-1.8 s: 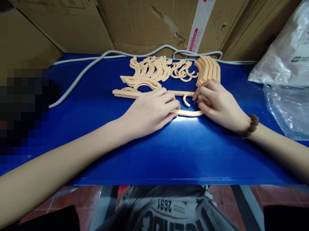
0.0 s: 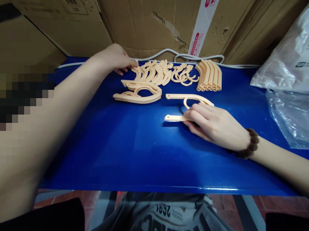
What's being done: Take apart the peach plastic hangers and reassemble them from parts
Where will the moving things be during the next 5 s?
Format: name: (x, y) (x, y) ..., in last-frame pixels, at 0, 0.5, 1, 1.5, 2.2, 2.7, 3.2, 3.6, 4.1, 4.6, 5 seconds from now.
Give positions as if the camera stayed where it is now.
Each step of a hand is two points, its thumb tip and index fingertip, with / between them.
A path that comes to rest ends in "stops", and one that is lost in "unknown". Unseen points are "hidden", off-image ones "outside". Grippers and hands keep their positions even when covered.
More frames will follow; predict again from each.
peach folding hanger body with hook: (190, 107) (192, 107) (193, 109) (195, 105) (200, 100) (199, 100) (198, 100) (197, 102) (194, 105) (194, 105) (196, 103)
peach S-shaped hanger end piece: (136, 70) (132, 68) (156, 41) (173, 102) (166, 107) (167, 109) (167, 112) (169, 114) (170, 115) stops
left hand: (138, 69)/(133, 69) (132, 62)/(129, 61) (151, 42)/(152, 36) (173, 102)/(163, 111) (166, 109)/(155, 115) (166, 110)/(160, 114) (171, 120)/(162, 119) (171, 118)/(160, 113) (172, 115)/(161, 114) (174, 117)/(163, 115) (171, 118)/(161, 117)
right hand: (185, 123)/(186, 122) (187, 125)/(187, 125) (189, 124)/(190, 127) (188, 120)/(186, 117) (189, 116)/(185, 112) (189, 117)/(185, 112) (189, 118)/(181, 113) (187, 119)/(183, 115) (188, 120)/(184, 117) stops

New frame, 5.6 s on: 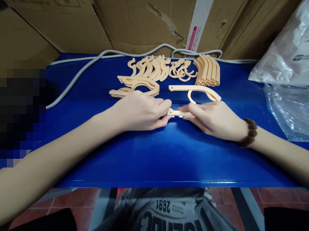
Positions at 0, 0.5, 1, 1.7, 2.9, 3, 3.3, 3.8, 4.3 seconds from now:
peach folding hanger body with hook: (194, 98) (194, 99) (194, 99) (192, 104) (189, 106) (189, 106) (189, 107) (191, 109) (193, 105)
peach S-shaped hanger end piece: (167, 113) (166, 114) (166, 115) (164, 115) (160, 118) (160, 118) (161, 118) (162, 122) hidden
left hand: (169, 114)/(159, 112) (169, 117)/(160, 112) (171, 118)/(160, 115) (172, 118)/(164, 119) (171, 120)/(159, 123) (171, 120)/(159, 123) (171, 121)/(159, 124) (165, 122)/(162, 124) (161, 109)/(165, 119)
right hand: (186, 116)/(181, 114) (187, 114)/(182, 111) (186, 116)/(183, 114) (188, 122)/(179, 118) (198, 94)/(199, 96) (198, 94)/(199, 96) (206, 91)/(211, 101) (195, 101)/(193, 99) (197, 98)/(193, 98)

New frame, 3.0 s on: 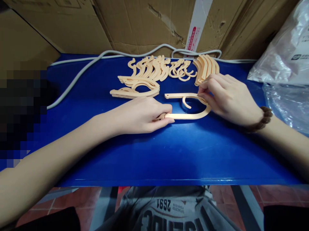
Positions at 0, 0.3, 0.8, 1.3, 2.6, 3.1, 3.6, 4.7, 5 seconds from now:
peach S-shaped hanger end piece: (161, 117) (161, 118) (163, 122) hidden (174, 101) (176, 109) (177, 111) (181, 118) (174, 112)
left hand: (171, 119)/(160, 123) (171, 120)/(159, 123) (166, 121)/(162, 123) (161, 109)/(165, 119) (155, 106)/(168, 114) (175, 127)/(164, 120) (175, 125)/(165, 122) (169, 120)/(172, 121) (166, 113)/(165, 111)
right hand: (198, 93)/(199, 95) (206, 91)/(210, 100) (195, 101)/(192, 99) (197, 97)/(193, 97) (201, 96)/(196, 84) (202, 95)/(199, 83) (203, 94)/(200, 83) (198, 98)/(195, 86) (196, 101)/(190, 90)

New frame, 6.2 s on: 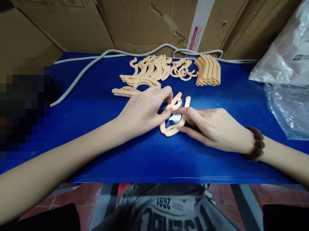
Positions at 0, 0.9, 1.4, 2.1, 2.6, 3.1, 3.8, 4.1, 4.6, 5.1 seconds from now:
peach folding hanger body with hook: (174, 119) (167, 113) (167, 113) (167, 113) (167, 113) (168, 113) (171, 114) (175, 119) (174, 107) (174, 105)
peach S-shaped hanger end piece: (135, 66) (135, 66) (135, 68) (123, 46) (202, 82) (204, 89) (206, 97) (204, 98) (201, 104) (203, 107)
left hand: (170, 108)/(168, 105) (171, 104)/(171, 106) (145, 64)/(128, 65) (137, 44)/(126, 50) (194, 75)/(210, 49) (170, 103)/(172, 101) (175, 106)/(176, 101) (188, 134)/(183, 123) (186, 119)/(178, 120) (186, 116)/(177, 118)
right hand: (182, 125)/(175, 112) (187, 124)/(189, 120) (189, 121)/(189, 118) (192, 114)/(192, 113) (200, 97)/(189, 89) unknown

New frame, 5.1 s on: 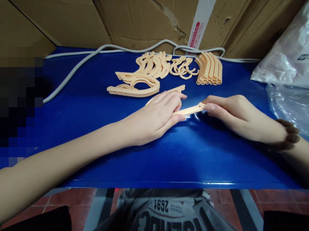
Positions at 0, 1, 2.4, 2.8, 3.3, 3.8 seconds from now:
peach S-shaped hanger end piece: (205, 107) (208, 111) (212, 118) (214, 119) (213, 122) (213, 124)
left hand: (186, 116)/(177, 118) (185, 117)/(180, 120) (182, 122)/(180, 123) (183, 123)/(180, 124) (184, 123)/(183, 125) (184, 125)/(179, 129)
right hand: (201, 108)/(207, 118) (199, 113)/(193, 104) (196, 120)/(197, 114) (195, 123)/(199, 117) (195, 126)/(196, 120) (193, 129)/(196, 123)

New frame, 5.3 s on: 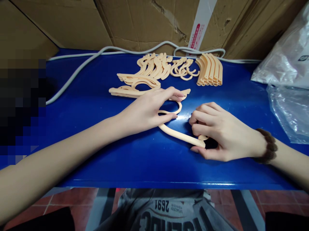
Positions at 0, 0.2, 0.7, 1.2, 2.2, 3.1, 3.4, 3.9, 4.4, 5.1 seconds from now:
peach folding hanger body with hook: (175, 116) (175, 116) (175, 115) (174, 115) (174, 115) (175, 112) (176, 112) (176, 112) (181, 112) (188, 112)
peach S-shaped hanger end piece: (183, 96) (182, 96) (182, 95) (181, 94) (177, 91) (181, 95) (182, 96) (184, 99) (183, 97) (171, 108)
peach S-shaped hanger end piece: (203, 136) (203, 136) (203, 137) (204, 126) (190, 137) (194, 117) (194, 117) (191, 113) (192, 107) (182, 100)
left hand: (176, 114)/(185, 100) (176, 113)/(184, 103) (177, 114)/(182, 103) (176, 114)/(181, 102) (169, 102)/(179, 104) (165, 103)/(180, 104) (165, 103)/(180, 104) (166, 104)/(182, 105) (167, 103)/(186, 104) (180, 130)/(187, 92)
right hand: (190, 148)/(201, 141) (191, 147)/(199, 140) (192, 145)/(199, 139) (195, 150)/(201, 122) (195, 145)/(182, 139) (198, 125)/(191, 116) (198, 125)/(191, 116) (196, 119)/(191, 112) (201, 110)/(195, 102) (197, 128)/(194, 108)

